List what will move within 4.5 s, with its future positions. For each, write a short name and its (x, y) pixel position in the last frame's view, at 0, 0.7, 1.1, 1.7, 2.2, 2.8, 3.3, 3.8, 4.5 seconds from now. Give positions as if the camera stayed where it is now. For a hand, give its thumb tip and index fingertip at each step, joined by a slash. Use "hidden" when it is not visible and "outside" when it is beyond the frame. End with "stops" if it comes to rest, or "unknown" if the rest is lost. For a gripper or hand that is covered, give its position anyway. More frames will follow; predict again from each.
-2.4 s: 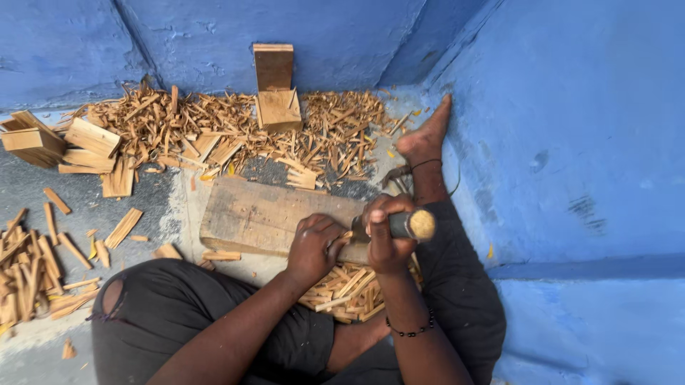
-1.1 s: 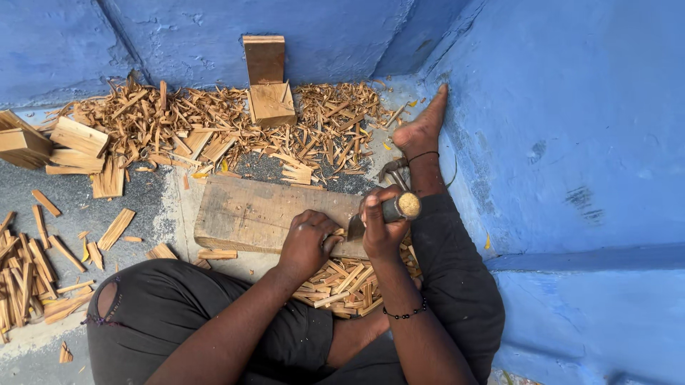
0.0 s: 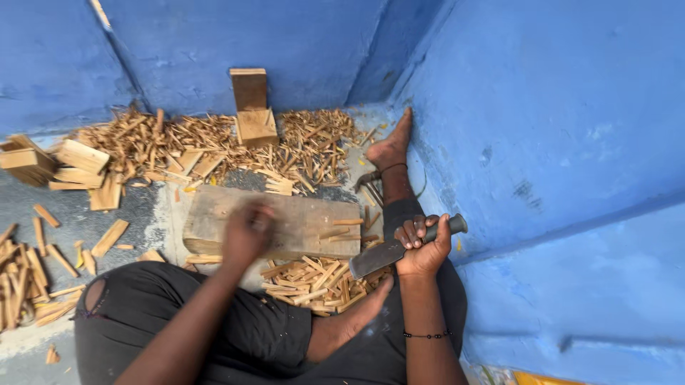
wide chisel with dark handle: (405, 246) (389, 243) (393, 241) (389, 241) (388, 241) (383, 235) hidden hidden hidden
thin wooden stick: (334, 232) (310, 226) (316, 228) (331, 232) (326, 232) hidden hidden hidden hidden
thin orange-brown wooden stick: (348, 221) (348, 221) (348, 221) (348, 221) (334, 217) hidden hidden hidden hidden
left hand: (272, 210)/(269, 202) (299, 228)/(310, 226) (305, 234)/(311, 221) (310, 236)/(313, 226) (314, 220)/(314, 218) (316, 279)/(324, 265) (221, 241)/(216, 223) (228, 263)/(197, 249) (118, 303)/(11, 292)
right hand: (449, 216)/(431, 227) (433, 212)/(414, 221) (433, 210)/(416, 220) (430, 211)/(413, 220) (430, 210)/(412, 218) (415, 198)/(397, 210) (380, 171)/(362, 188) unknown

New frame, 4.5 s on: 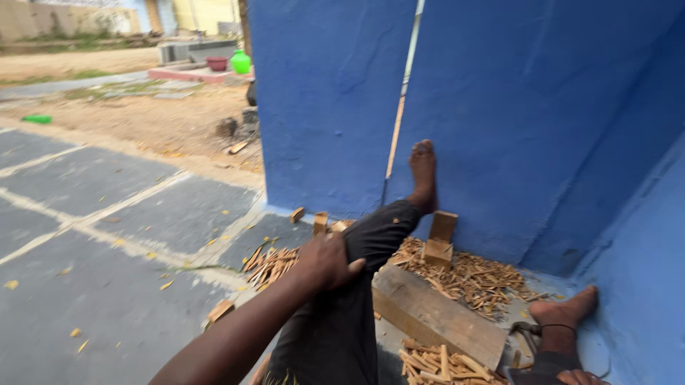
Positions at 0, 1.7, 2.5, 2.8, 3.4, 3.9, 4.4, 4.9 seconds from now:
right hand: (596, 329)/(575, 335) outside outside outside outside outside outside outside

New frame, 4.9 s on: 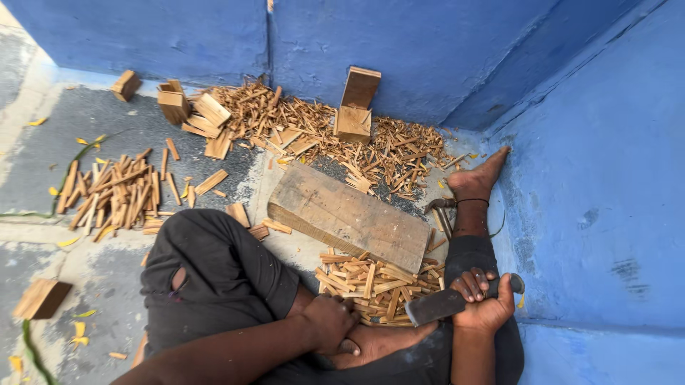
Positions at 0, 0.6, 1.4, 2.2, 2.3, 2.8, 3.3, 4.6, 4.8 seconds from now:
wide chisel with dark handle: (462, 299) (477, 300) (476, 305) (469, 302) (467, 303) (453, 311) (465, 279) (444, 216) (445, 216)
small wooden block: (239, 214) hidden hidden (297, 182) (308, 186) (381, 219) (395, 248) stops
left hand: (356, 353)/(350, 316) (277, 207)/(274, 202) (251, 212)/(244, 205) (300, 191)/(305, 168) (315, 199)/(319, 172) (375, 225)/(384, 206) (389, 262)/(380, 252) (390, 262)/(401, 236) (390, 263)/(400, 239)
right hand: (511, 275)/(494, 280) (527, 274)/(510, 281) (526, 279)/(509, 285) (514, 276)/(498, 283) (512, 276)/(496, 283) (499, 282)/(483, 288) (499, 258)/(491, 263) (447, 192)/(449, 201) (448, 192)/(449, 201)

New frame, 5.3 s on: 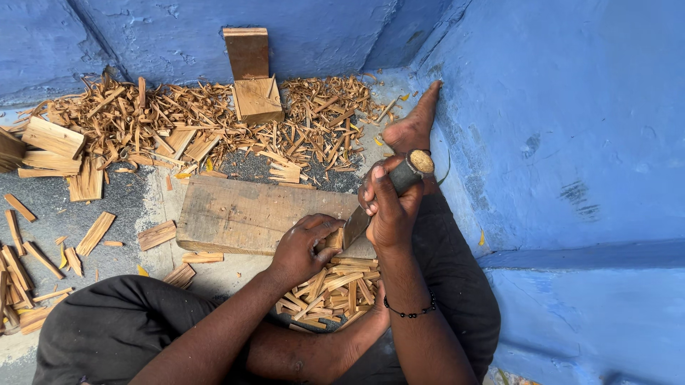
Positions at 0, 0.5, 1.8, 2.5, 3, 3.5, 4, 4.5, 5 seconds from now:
right hand: (378, 170)/(380, 180) (377, 172)/(381, 181) (366, 175)/(373, 179) (366, 184)/(374, 183) (379, 182)/(386, 186) (377, 174)/(382, 182) (375, 174)/(380, 181) (371, 192)/(380, 194) (364, 191)/(373, 194)

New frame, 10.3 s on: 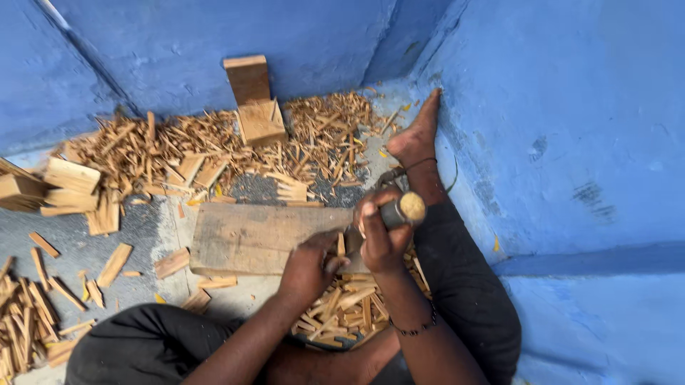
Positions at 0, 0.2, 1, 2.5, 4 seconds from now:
wide chisel with dark handle: (380, 219) (383, 213) (376, 217) (389, 225) (395, 223)
small wooden block: (340, 245) (335, 243) (340, 241) (341, 243) (308, 223)
left hand: (343, 263)/(339, 231) (337, 259)/(339, 227) (340, 256)/(342, 234) (337, 257)/(344, 232) (306, 226)/(307, 212)
right hand: (366, 208)/(374, 209) (375, 195)/(382, 197) (360, 201)/(373, 206) (387, 201)/(399, 206) (385, 206)/(395, 211)

